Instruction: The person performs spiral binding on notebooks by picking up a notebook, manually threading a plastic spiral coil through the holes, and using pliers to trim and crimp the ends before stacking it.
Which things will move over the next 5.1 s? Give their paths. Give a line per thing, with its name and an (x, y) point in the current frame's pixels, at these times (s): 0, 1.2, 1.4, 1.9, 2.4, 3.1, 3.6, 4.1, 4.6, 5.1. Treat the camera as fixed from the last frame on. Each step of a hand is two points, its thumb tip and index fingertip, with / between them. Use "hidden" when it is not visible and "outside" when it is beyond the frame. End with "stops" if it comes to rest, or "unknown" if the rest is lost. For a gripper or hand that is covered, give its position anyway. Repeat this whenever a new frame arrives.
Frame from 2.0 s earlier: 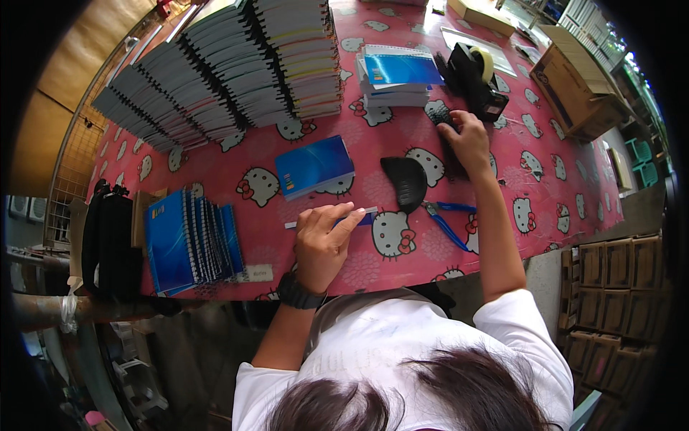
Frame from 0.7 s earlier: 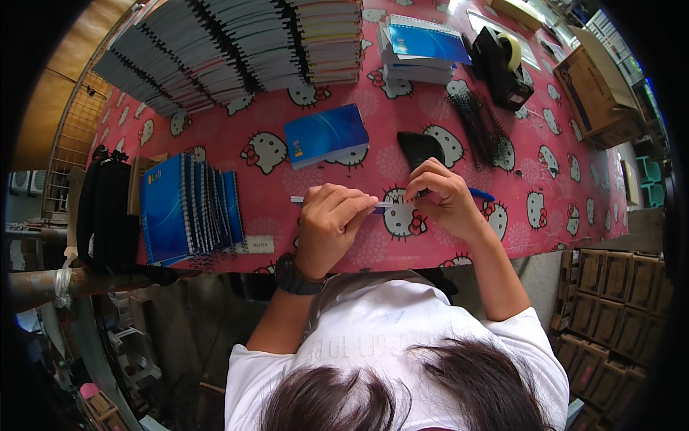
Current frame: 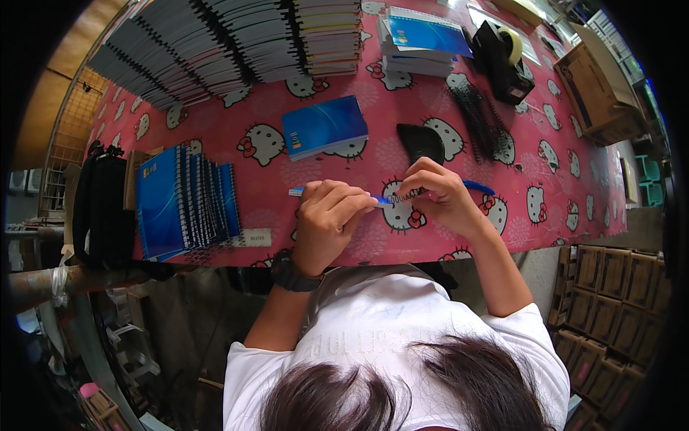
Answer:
blue notebook: (340, 198) (339, 190) (338, 190) (336, 196) (337, 201) (336, 201) (340, 201) (340, 212) (335, 216) (338, 211)
black curved rubber pad: (421, 143) (421, 143) (421, 143) (421, 143) (421, 143) (409, 151) (407, 147) (403, 208) (373, 212) (382, 201)
black spiral coil: (420, 194) (421, 191) (421, 193) (419, 199) (418, 205) (416, 209) (419, 217) (420, 228) (388, 228) (368, 220)
left hand: (369, 206)/(370, 202) (374, 194)/(372, 186) (374, 193)/(372, 184) (383, 205)/(383, 188) (381, 207)/(382, 192) (383, 212)/(383, 198) (383, 216)/(378, 200) (363, 218)/(355, 197) (365, 220)/(346, 170) (349, 211)/(324, 187)
right hand: (411, 206)/(399, 193) (403, 192)/(397, 180) (400, 197)/(392, 179) (396, 204)/(391, 187) (391, 210)/(393, 189) (421, 182)/(409, 137) (409, 178)/(403, 139) (416, 211)/(389, 196) (404, 224)/(377, 196) (401, 215)/(373, 188)

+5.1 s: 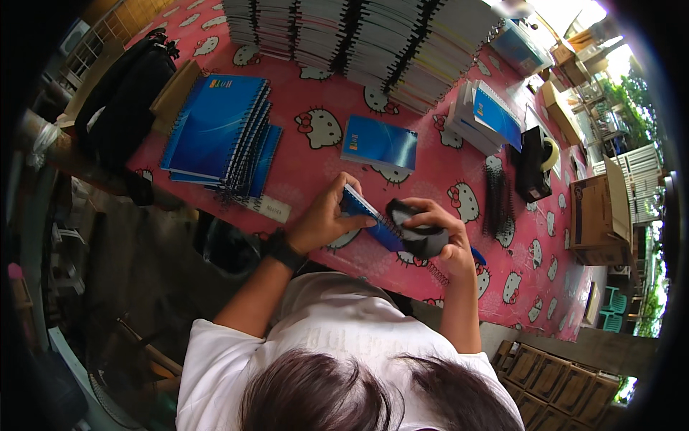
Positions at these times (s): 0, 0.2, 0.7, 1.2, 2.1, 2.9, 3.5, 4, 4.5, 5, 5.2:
blue notebook: (374, 221) (376, 225) (377, 223) (397, 225) (392, 233) (196, 113) stops
blue notebook: (380, 142) (380, 142) (380, 142) (380, 142) (380, 142) (375, 140) (374, 138) (375, 137) (365, 190) (367, 207) (355, 200)
black curved rubber pad: (418, 228) (410, 216) (388, 200) (446, 196) (437, 198) stops
black spiral coil: (404, 239) (399, 238) (389, 222) (404, 217) (407, 224) (168, 118) stops
left hand: (370, 226)/(359, 194) (371, 227)/(358, 199) (369, 227)/(358, 197) (387, 218)/(379, 196) (399, 230)/(388, 213) (169, 143)/(144, 131) (317, 165)/(315, 148) (330, 172)/(320, 147) (333, 180)/(342, 162) (362, 204)/(384, 176) (367, 210)/(385, 200)
right hand: (427, 247)/(403, 216) (415, 232)/(400, 209) (400, 232)/(387, 201) (429, 209)/(450, 182) (386, 229)/(407, 216) (375, 162)/(376, 145) (379, 163)/(376, 146) (380, 155)/(377, 141) (413, 200)/(445, 172) (377, 221)/(380, 201) (436, 201)/(436, 181)

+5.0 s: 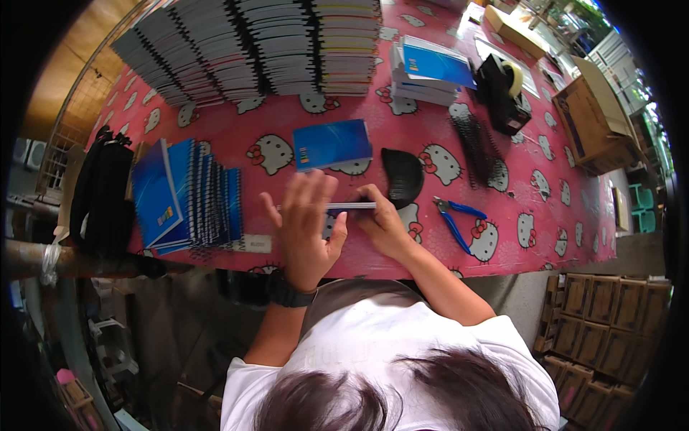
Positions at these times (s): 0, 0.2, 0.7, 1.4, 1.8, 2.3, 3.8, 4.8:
blue notebook: (336, 211) (319, 210) (329, 209) (330, 206) (329, 208) (329, 214) (331, 218) (352, 218)
black curved rubber pad: (403, 176) (403, 176) (403, 176) (403, 176) (403, 176) (403, 176) (372, 188) (350, 192)
black spiral coil: hidden hidden (467, 138) (415, 206) (412, 209) (410, 216) (395, 229) (381, 220)
left hand: (329, 211)/(333, 178) (336, 214)/(347, 199) (347, 218)/(362, 206) (348, 217)/(360, 206) (350, 216)/(359, 203) (371, 224)/(370, 208) (351, 223)/(334, 178) (347, 219)/(325, 199)
right hand: (356, 218)/(350, 199) (406, 176)/(396, 157) (472, 123)/(470, 111) (401, 207)/(386, 198) (404, 214)/(376, 197) (383, 220)/(365, 180) (371, 213)/(372, 189) (370, 206)/(347, 193)

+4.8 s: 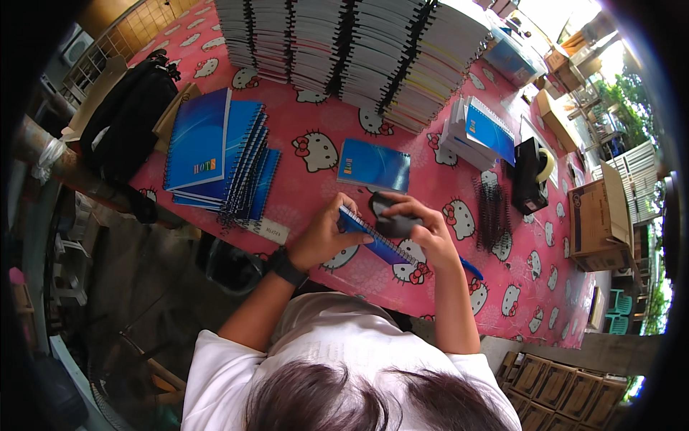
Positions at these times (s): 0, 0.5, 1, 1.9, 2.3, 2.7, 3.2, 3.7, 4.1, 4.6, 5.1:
blue notebook: (377, 239) (381, 235) (382, 234) (389, 244) (392, 238) (392, 238) (384, 243) (360, 229) (203, 145) (218, 148) (212, 145)
black curved rubber pad: (394, 217) (395, 222) (392, 227) (451, 215) stops
black spiral coil: (403, 251) (403, 241) (396, 239) (412, 232) (411, 235) (412, 229) (409, 235) (374, 221) (241, 154) (240, 158) (243, 145)
left hand: (368, 239)/(356, 213) (365, 228)/(364, 212) (369, 228)/(367, 213) (382, 221)/(384, 212) (383, 222)/(388, 213) (382, 222)/(386, 212) (383, 226)/(385, 216) (361, 223)/(349, 195) (175, 129)/(169, 114) (184, 161)/(185, 146) (158, 221)/(147, 211)
right hand: (406, 235)/(382, 216) (411, 233)/(385, 217) (404, 248)/(386, 220) (390, 230)/(400, 217) (373, 251)/(392, 206) (393, 234)/(400, 206) (387, 234)/(400, 216) (369, 219)/(372, 211) (253, 79)/(253, 68) (252, 88)/(248, 96) (347, 153)/(350, 137)

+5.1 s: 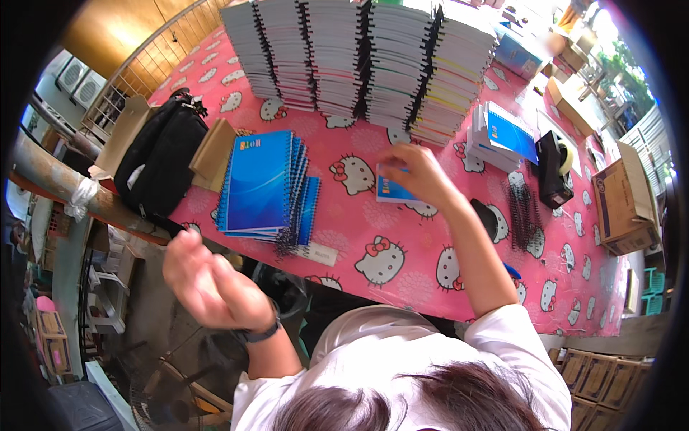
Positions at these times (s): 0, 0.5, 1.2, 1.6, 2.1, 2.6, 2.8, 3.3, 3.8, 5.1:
blue notebook: (405, 183) (399, 179) (401, 179) (392, 199) (399, 251) (404, 248) (402, 249) (402, 249) (400, 251) (400, 260)
loose blue cover sheet: hidden hidden hidden (391, 231) (388, 217) stops
black spiral coil: hidden hidden hidden hidden hidden (510, 206) (501, 200) (471, 253) (465, 264) (465, 281)
left hand: (214, 257)/(203, 249) (360, 225)/(362, 219) (368, 190)/(373, 191) (361, 199)/(366, 186) (378, 258)/(373, 230) (408, 260)/(424, 251) (411, 262)/(424, 253) (414, 260)/(424, 253) (426, 269)/(433, 252) (433, 278)/(431, 264)
right hand: (378, 175)/(378, 158) (401, 200)/(397, 184) (409, 187)/(402, 170) (434, 217)/(454, 186) (416, 263)/(414, 243) (505, 196)/(507, 190) (497, 199)/(500, 197) (457, 258)/(455, 245) (452, 273)/(446, 234) (472, 236)/(472, 208)

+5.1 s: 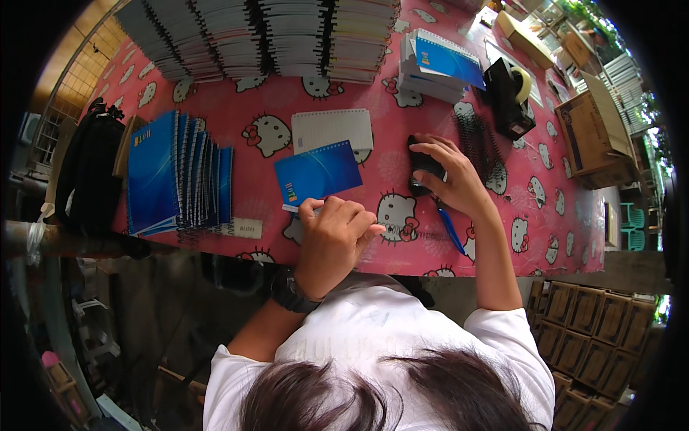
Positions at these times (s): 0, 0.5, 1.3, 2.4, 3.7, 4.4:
blue notebook: (332, 219) (330, 218) (325, 225) (337, 222) (344, 221) (351, 217)
black curved rubber pad: (425, 166) (406, 168) (373, 205) (357, 193) (341, 216) (410, 147)
black spiral coil: (415, 233) (407, 233) (390, 248) (371, 232) (373, 232) (356, 210)
left hand: (377, 233)/(371, 218) (375, 229)/(371, 215) (344, 225)/(322, 181) (333, 224)/(323, 201) (316, 222)/(315, 207) (321, 215)/(320, 204)
right hand: (419, 180)/(414, 147) (403, 191)/(405, 158) (379, 225)/(372, 200) (394, 210)/(360, 193) (365, 239)/(344, 212) (405, 168)/(412, 140)

